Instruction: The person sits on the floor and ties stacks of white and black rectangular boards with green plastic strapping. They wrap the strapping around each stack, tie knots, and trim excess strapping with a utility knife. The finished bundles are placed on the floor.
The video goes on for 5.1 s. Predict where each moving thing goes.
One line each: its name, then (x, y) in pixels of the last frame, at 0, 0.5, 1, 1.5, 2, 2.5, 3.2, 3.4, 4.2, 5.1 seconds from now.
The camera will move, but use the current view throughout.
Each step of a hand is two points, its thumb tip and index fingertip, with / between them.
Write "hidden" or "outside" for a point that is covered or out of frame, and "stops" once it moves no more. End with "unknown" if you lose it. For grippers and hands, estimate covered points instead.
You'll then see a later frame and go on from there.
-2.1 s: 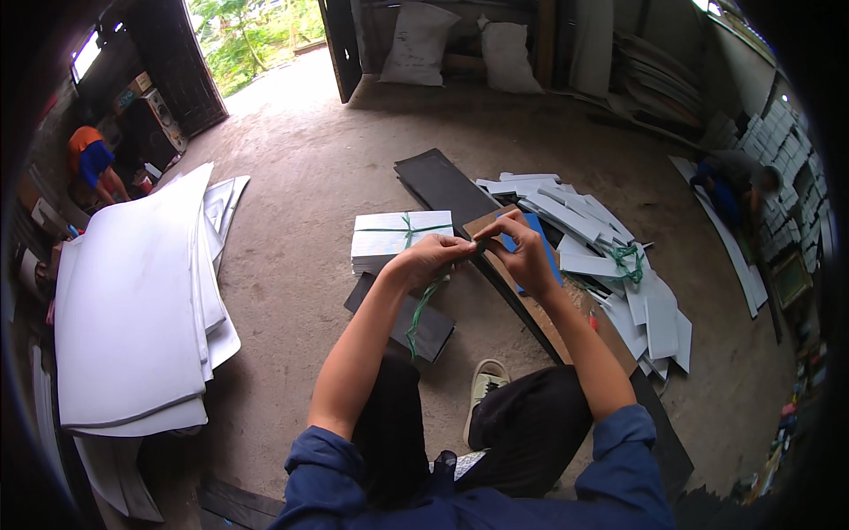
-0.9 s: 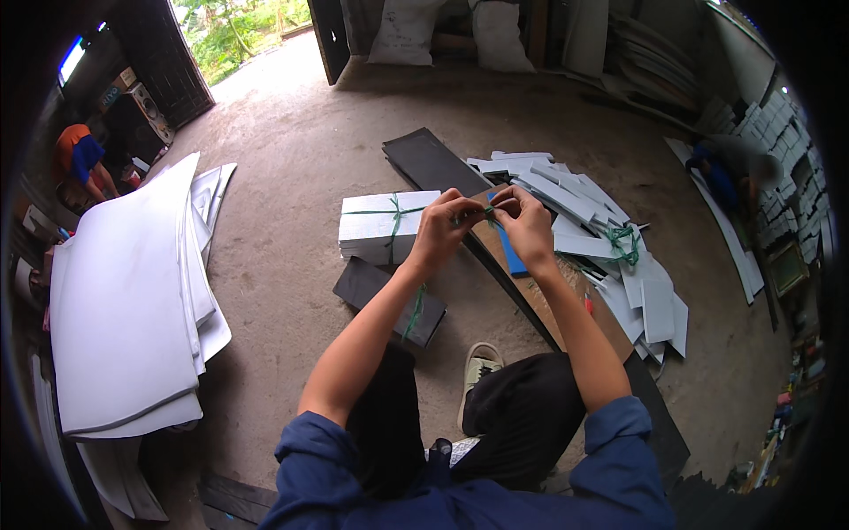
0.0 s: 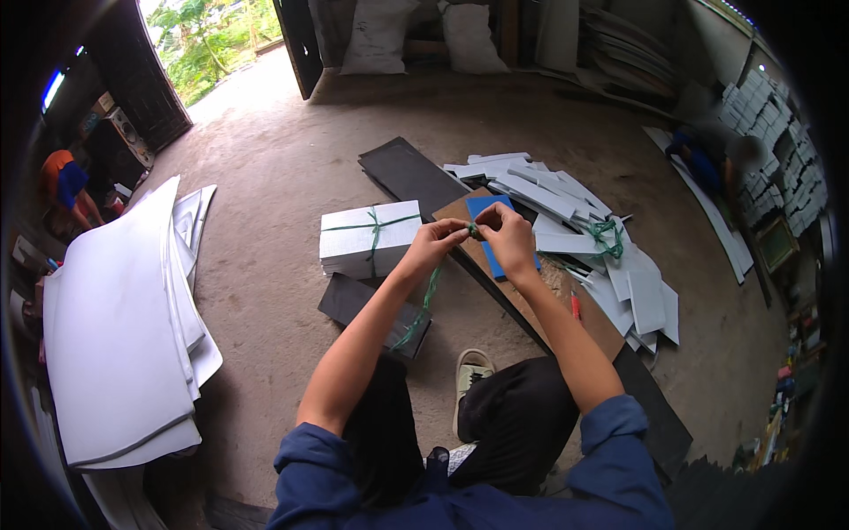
green plastic strap: (431, 285) (443, 281) (433, 320) (515, 252) (492, 236) (452, 305) (510, 250) (517, 266) (516, 234) (348, 312)
red utility knife: (576, 306) (576, 306) (576, 306) (576, 306) (576, 306) (576, 306) (576, 306) (571, 304) (550, 295) (356, 252)
left hand: (467, 232)/(472, 229) (467, 226)/(469, 224) (503, 255)/(503, 246) (512, 254)/(506, 249) (480, 214)/(466, 211) (494, 227)/(479, 225) (503, 254)/(496, 259) (506, 270)/(503, 267) (509, 238)/(515, 243) (343, 239)/(343, 251)
right hand: (480, 226)/(481, 222) (477, 224)/(477, 223) (515, 250)/(518, 252) (519, 254)/(520, 261) (515, 248)/(516, 255) (492, 248)/(499, 237) (523, 254)/(522, 262) (562, 286)/(567, 284) (560, 275)/(545, 289) (363, 259)/(348, 231)

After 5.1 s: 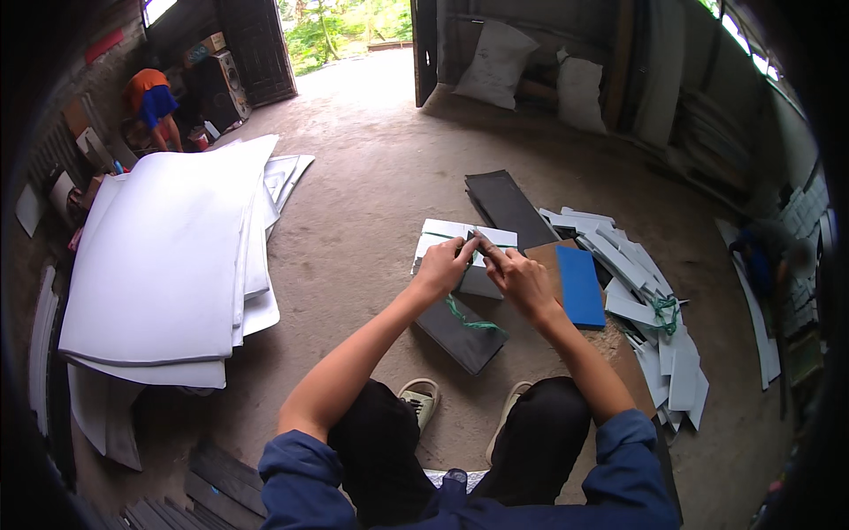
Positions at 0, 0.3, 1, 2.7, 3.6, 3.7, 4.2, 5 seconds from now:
green plastic strap: (455, 309) (474, 319) (508, 329) (551, 299) (481, 267) (489, 267) (490, 268) (485, 245)
red utility knife: (494, 256) (507, 259) (572, 274) (602, 356) stops
left hand: (476, 241)/(465, 253) (492, 241)/(485, 252) (557, 257)/(550, 264) (541, 234)/(544, 223) (491, 251)/(483, 243) (493, 253)/(486, 247) (489, 258)/(490, 251) (445, 224)/(441, 229)
right hand: (487, 265)/(482, 236) (500, 256)/(518, 256) (556, 272)/(573, 278) (544, 275)/(539, 275) (495, 217)/(487, 220) (497, 222)/(488, 222) (497, 254)/(494, 247) (518, 239)/(518, 246)

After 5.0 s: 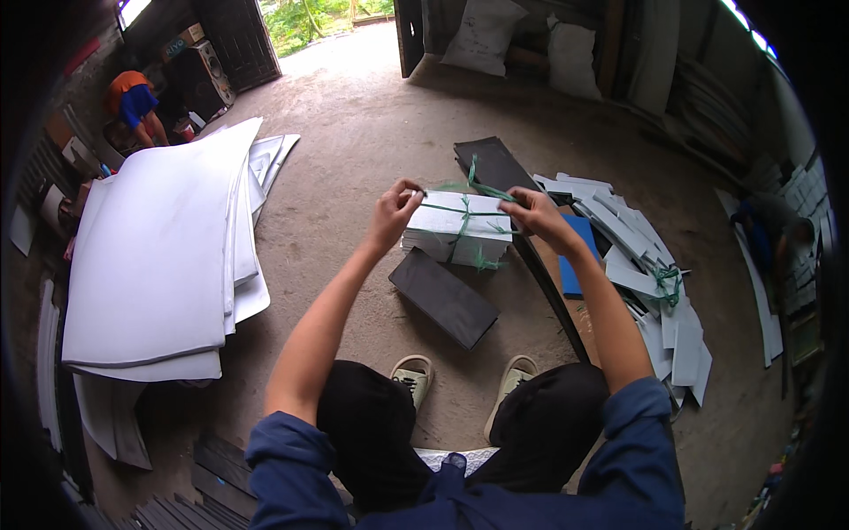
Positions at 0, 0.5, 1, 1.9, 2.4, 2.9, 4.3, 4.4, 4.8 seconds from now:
green plastic strap: (467, 212) (458, 227) (432, 264) (433, 238) (448, 279) (436, 269) (392, 257) stops
stack of black and white boards: (443, 297) (443, 297) (443, 297) (443, 297) (434, 299) (429, 308) (417, 314) (416, 310) (410, 316)
left hand: (422, 192)/(419, 198) (363, 229)/(340, 241) (378, 283)/(368, 268) (402, 261)/(401, 268) (386, 259)/(384, 259) (377, 275)/(372, 277) (379, 297)/(364, 299) (375, 293)/(361, 294) (365, 304)/(355, 311)
right hand: (503, 204)/(503, 212) (561, 227)/(572, 236) (494, 246)/(501, 250) (508, 223)/(516, 224) (506, 316)/(509, 324) (505, 309)/(503, 321) (458, 319)/(468, 323) (457, 317)/(471, 319) (452, 311)/(464, 319)

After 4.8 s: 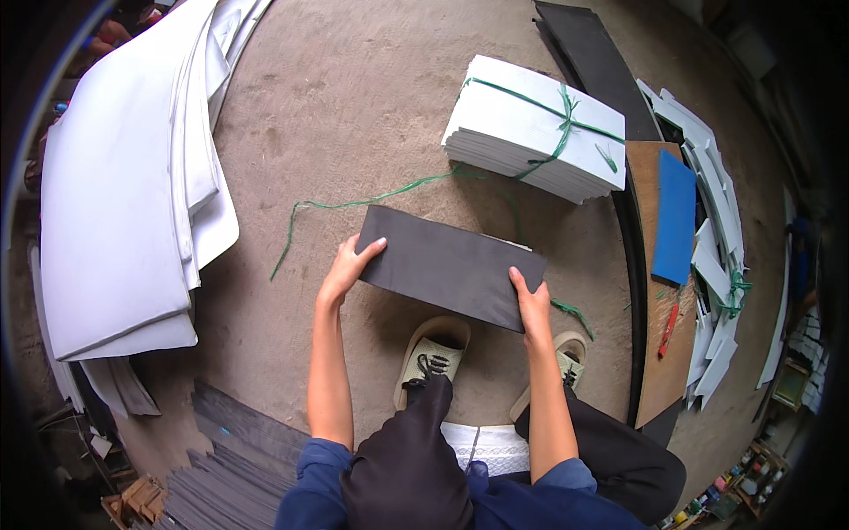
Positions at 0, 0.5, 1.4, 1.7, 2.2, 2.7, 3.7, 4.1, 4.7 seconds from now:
green plastic strap: (427, 179) (427, 179) (427, 179) (282, 219) (335, 174) (342, 182) (345, 154) (483, 246) (479, 269)
stack of black and white boards: (451, 266) (430, 208) (432, 206) (432, 212) (461, 232) (461, 223) (451, 218) (400, 209) (410, 215)
left hand: (382, 242)/(367, 238) (359, 193)/(339, 186) (366, 188)/(360, 193) (366, 194)/(354, 193) (411, 212)/(360, 222) (455, 234)/(452, 241) (445, 217)/(435, 226) (408, 208)/(346, 200) (439, 216)/(368, 185)
right hand: (513, 270)/(523, 272) (491, 202)/(507, 203) (525, 237)/(538, 219) (531, 230)/(537, 224) (570, 241)/(575, 240) (566, 202)/(566, 206) (504, 211)/(511, 217) (503, 217)/(514, 220) (537, 226)/(546, 231)

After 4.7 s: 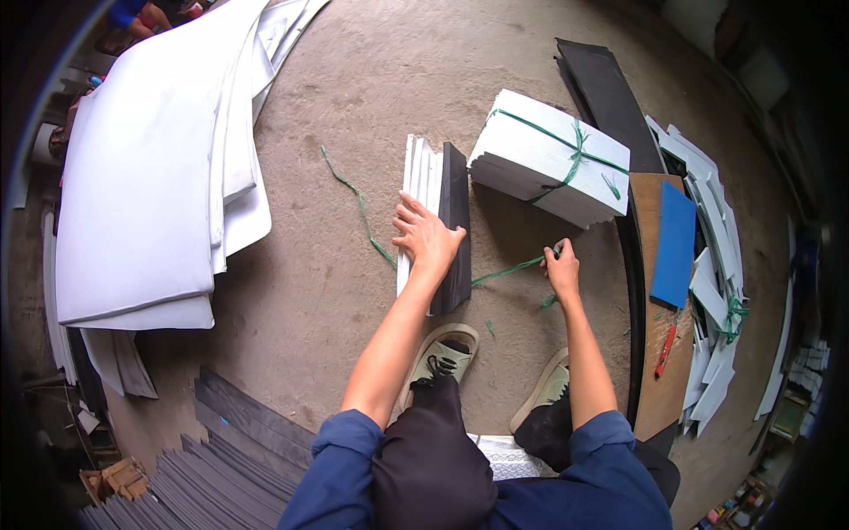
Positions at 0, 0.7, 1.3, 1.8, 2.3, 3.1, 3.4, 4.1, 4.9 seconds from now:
green plastic strap: (494, 276) (342, 198) (342, 198) (342, 198) (342, 198) (342, 198) (377, 230) (388, 240) (461, 214)
stack of black and white boards: (435, 225) (435, 226) (449, 234) (430, 196) (459, 225) (441, 216) (476, 233) (441, 243) (420, 239)
left hand: (459, 230)/(399, 196) (421, 240)/(417, 212) (388, 243)/(362, 227) (424, 249)/(407, 188) (442, 288)/(400, 205) (430, 246)/(431, 216) (429, 269)/(421, 241) (382, 240)/(376, 243) (378, 237)/(374, 246)
right hand: (546, 247)/(554, 252) (489, 236)/(508, 209) (460, 266)/(475, 203) (453, 257)/(480, 188) (476, 286)/(477, 234) (463, 260)/(491, 176) (472, 258)/(500, 195) (459, 239)/(476, 198) (483, 227)/(490, 213)

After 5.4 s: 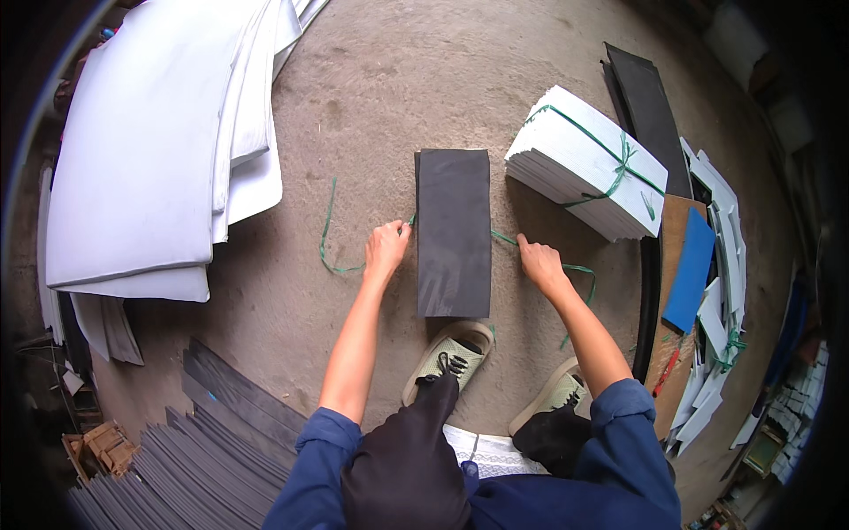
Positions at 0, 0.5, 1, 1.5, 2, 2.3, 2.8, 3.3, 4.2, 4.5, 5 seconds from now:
green plastic strap: (501, 237) (451, 241) (448, 249) (440, 227) (437, 221) (435, 230) (445, 227) (430, 204) (413, 205) (410, 214) (475, 271)
stack of black and white boards: (454, 232) (454, 232) (454, 232) (454, 232) (444, 235) (439, 233) (454, 237) (451, 230) (466, 216) (454, 201) (500, 212)
left hand: (408, 224)/(400, 229) (446, 236)/(447, 237) (454, 236)/(451, 240) (431, 252)/(424, 262) (405, 232)/(398, 236) (408, 265)/(401, 266) (422, 262)/(410, 262) (441, 230)/(437, 238) (412, 235)/(414, 242) (395, 222)/(393, 223) (455, 250)/(450, 220)
right hand: (527, 252)/(525, 239) (463, 243)/(456, 226) (468, 241)/(470, 240) (463, 154)/(470, 151) (504, 165)/(506, 166) (511, 175)/(515, 171) (488, 209)/(525, 225) (461, 210)/(496, 199) (455, 237)/(487, 182) (453, 225)/(500, 169) (487, 272)/(539, 225)

